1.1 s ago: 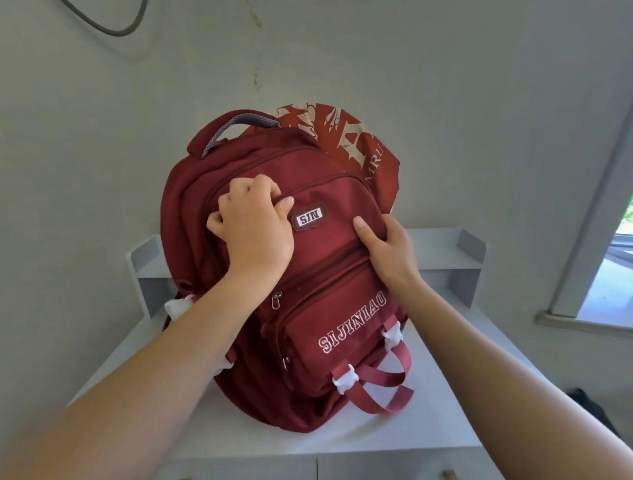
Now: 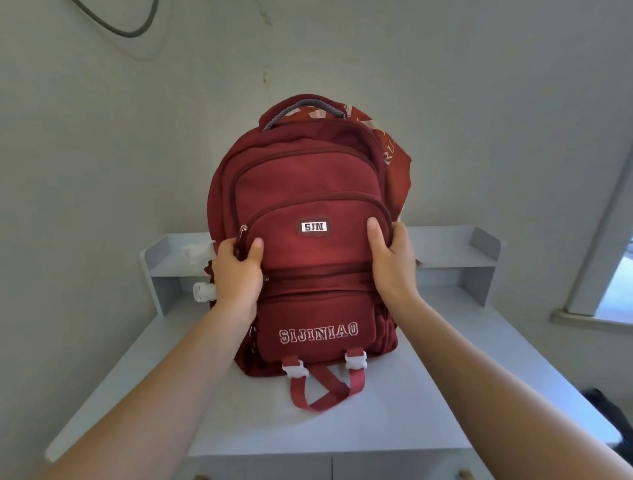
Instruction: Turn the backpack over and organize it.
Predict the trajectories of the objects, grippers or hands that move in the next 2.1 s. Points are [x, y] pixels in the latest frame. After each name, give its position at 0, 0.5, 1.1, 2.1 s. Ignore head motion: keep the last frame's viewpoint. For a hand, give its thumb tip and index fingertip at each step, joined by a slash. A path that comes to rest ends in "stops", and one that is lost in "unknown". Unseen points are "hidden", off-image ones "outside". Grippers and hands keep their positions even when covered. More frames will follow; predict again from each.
dark red backpack: [307, 247] [315, 228] [305, 221] [306, 231]
left hand: [259, 237]/[248, 241] [255, 217]/[255, 211] [246, 224]/[248, 218] [247, 259]/[253, 273]
right hand: [374, 219]/[372, 232] [374, 215]/[374, 220] [365, 218]/[363, 217] [375, 246]/[368, 258]

